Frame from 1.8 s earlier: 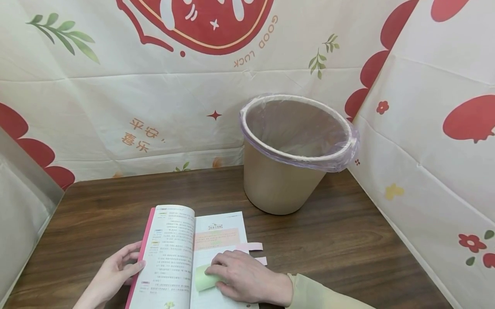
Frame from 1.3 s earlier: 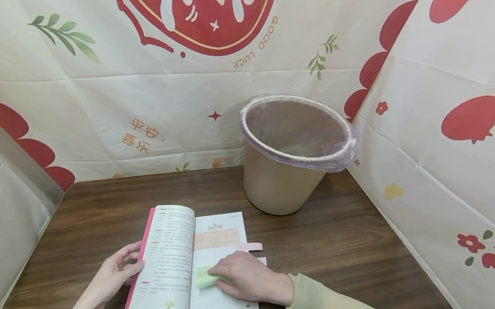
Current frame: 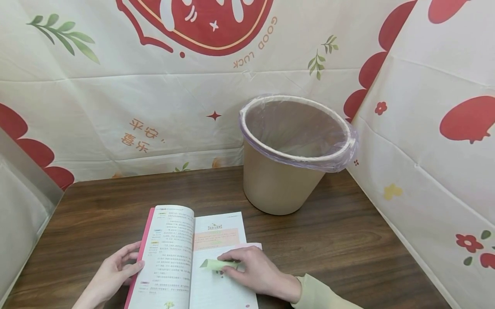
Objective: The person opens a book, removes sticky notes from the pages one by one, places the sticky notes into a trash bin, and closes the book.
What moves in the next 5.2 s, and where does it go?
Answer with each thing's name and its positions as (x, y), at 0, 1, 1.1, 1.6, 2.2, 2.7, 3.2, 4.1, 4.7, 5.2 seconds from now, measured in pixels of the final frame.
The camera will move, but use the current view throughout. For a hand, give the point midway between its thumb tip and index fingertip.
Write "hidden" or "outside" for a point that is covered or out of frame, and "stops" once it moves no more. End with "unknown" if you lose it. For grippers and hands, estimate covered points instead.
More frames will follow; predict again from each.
green sticky note: (217, 264) (229, 246) (230, 246) (247, 224) (271, 180) (304, 129) (305, 121) (299, 133) (301, 154) hidden
right hand: (228, 266) (243, 249) (245, 248) (261, 226) (290, 182) (323, 135) (326, 121) (313, 133) (311, 136) (309, 137)

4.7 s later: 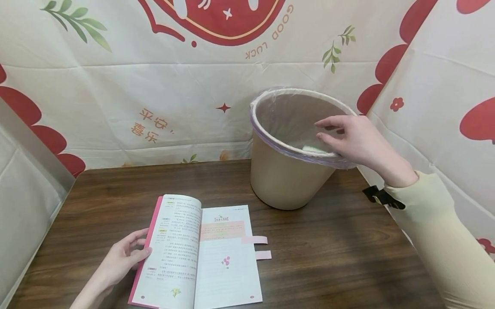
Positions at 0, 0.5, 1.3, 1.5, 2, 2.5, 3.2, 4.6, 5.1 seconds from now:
right hand: (325, 131) (324, 132) (289, 174) (279, 185) (266, 203) (262, 213) (259, 229) (262, 238) (264, 239)

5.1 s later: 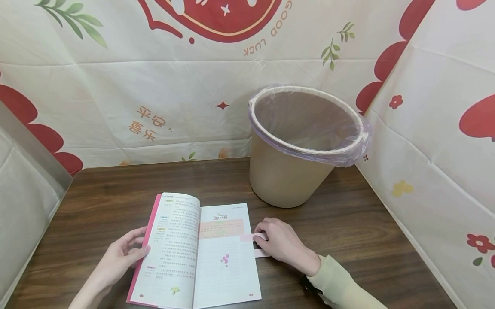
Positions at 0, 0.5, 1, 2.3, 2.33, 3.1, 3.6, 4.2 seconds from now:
pink sticky tab: (251, 237) (250, 238) (250, 237) (250, 239) (250, 238) (251, 241) (252, 237) (255, 227)

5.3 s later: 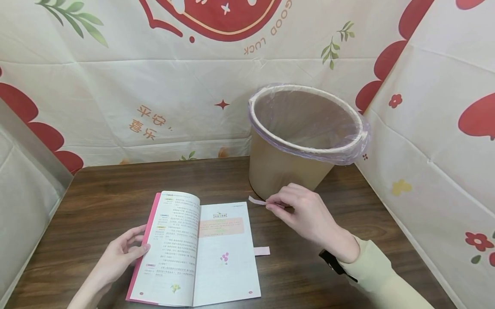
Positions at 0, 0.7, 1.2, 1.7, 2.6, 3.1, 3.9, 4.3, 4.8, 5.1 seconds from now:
pink sticky tab: (260, 202) (279, 163) (302, 129) (310, 121) (306, 129) hidden hidden hidden hidden hidden
right hand: (276, 206) (296, 170) (321, 137) (325, 126) (324, 130) (324, 130) (329, 123) (319, 136) (292, 170) (276, 194)

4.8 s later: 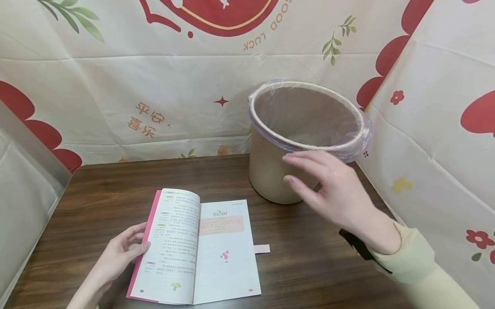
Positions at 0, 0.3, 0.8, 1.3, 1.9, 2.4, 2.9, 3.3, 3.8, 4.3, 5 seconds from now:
right hand: (292, 168) (277, 192) (263, 217) (261, 230) (261, 242) (261, 247) (263, 249) (264, 249) (263, 248) (261, 247) (259, 244)

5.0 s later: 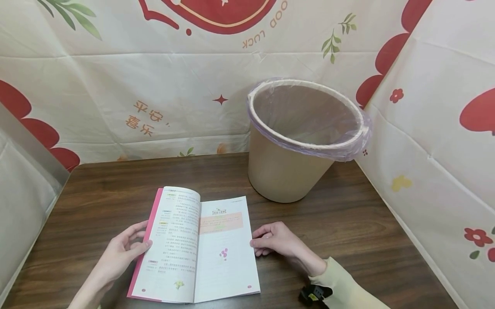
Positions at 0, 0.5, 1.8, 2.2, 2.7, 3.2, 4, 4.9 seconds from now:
book with pink cover: (197, 245) (198, 245) (204, 245) (207, 245) (212, 245) (214, 245) (214, 246) (206, 245)
pink sticky tab: (259, 239) (259, 236) (234, 233) (225, 233) (219, 234) (214, 236) (211, 238) (242, 236)
left hand: (159, 233) (161, 233) (181, 224) (194, 224) (203, 224) (210, 225) (208, 227) (184, 229)
right hand: (258, 242) (257, 241) (231, 233) (223, 233) (218, 234) (215, 237) (213, 238) (243, 238)

